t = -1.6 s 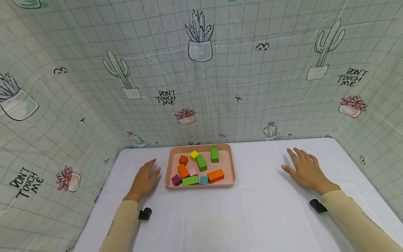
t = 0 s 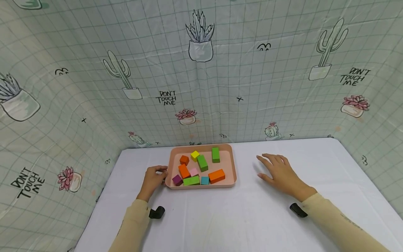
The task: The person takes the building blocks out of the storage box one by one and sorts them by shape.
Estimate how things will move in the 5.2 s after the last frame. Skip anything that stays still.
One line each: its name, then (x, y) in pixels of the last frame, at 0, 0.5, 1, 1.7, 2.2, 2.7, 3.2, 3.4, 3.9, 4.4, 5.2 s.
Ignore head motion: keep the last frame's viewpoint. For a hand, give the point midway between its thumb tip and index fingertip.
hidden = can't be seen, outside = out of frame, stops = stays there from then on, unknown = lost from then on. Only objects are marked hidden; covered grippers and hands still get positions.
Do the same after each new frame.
orange rectangular block: (217, 176) (217, 176) (217, 176) (217, 176) (216, 179) (216, 181) (218, 178) (218, 177) (226, 164) (244, 157) (254, 156)
right hand: (258, 165) (237, 170) (226, 171) (219, 169) (218, 175) (214, 178) (217, 177) (218, 175) (227, 163) (245, 156) (255, 155)

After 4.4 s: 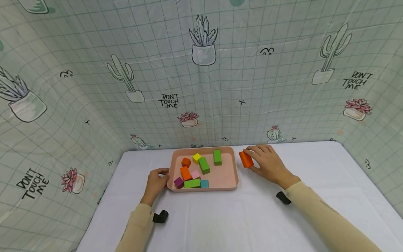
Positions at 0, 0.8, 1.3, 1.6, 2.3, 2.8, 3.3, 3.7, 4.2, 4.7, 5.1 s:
orange rectangular block: (246, 160) (256, 158) (257, 158) (255, 157) (247, 156) stops
right hand: (247, 159) (257, 157) (258, 156) (255, 156) (246, 156) (243, 152) (231, 155) (225, 156) (220, 156) (218, 158) (217, 159)

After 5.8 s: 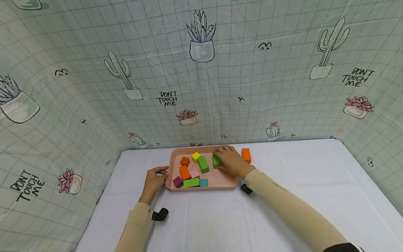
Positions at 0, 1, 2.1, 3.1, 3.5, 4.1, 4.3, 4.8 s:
green rectangular block: (217, 160) (226, 157) (264, 155) (256, 156) stops
right hand: (216, 160) (227, 157) (264, 154) (255, 155) (255, 155) (252, 154) (248, 154) (235, 158)

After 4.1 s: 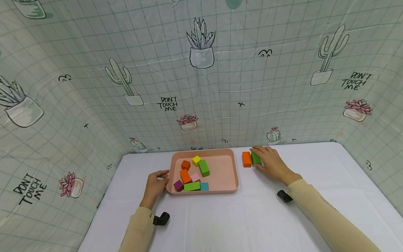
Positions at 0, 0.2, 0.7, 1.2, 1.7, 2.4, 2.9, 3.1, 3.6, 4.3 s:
right hand: (253, 157) (249, 157) (237, 162) (225, 165) (219, 165) (209, 164) (206, 166) (205, 167) stops

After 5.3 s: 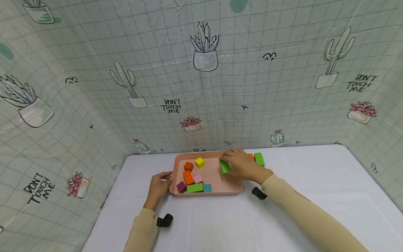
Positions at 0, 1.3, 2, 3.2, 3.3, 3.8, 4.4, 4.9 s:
green rectangular block: (225, 166) (272, 160) (270, 162) stops
right hand: (224, 166) (271, 160) (269, 161) (265, 158) (263, 158) (241, 168) (217, 179) (206, 183)

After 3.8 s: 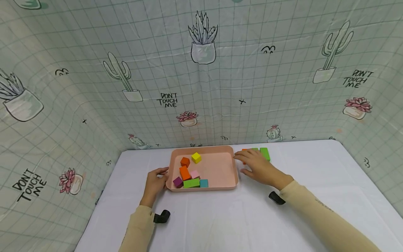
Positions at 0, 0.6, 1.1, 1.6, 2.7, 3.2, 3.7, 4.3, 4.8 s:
teal cube block: (204, 183) (204, 183) (204, 183) (203, 183) (212, 175) (237, 167) (253, 170) (250, 173) (248, 172)
right hand: (238, 163) (214, 174) (203, 179) (200, 181) (212, 176) (238, 168) (254, 169) (251, 172) (248, 171)

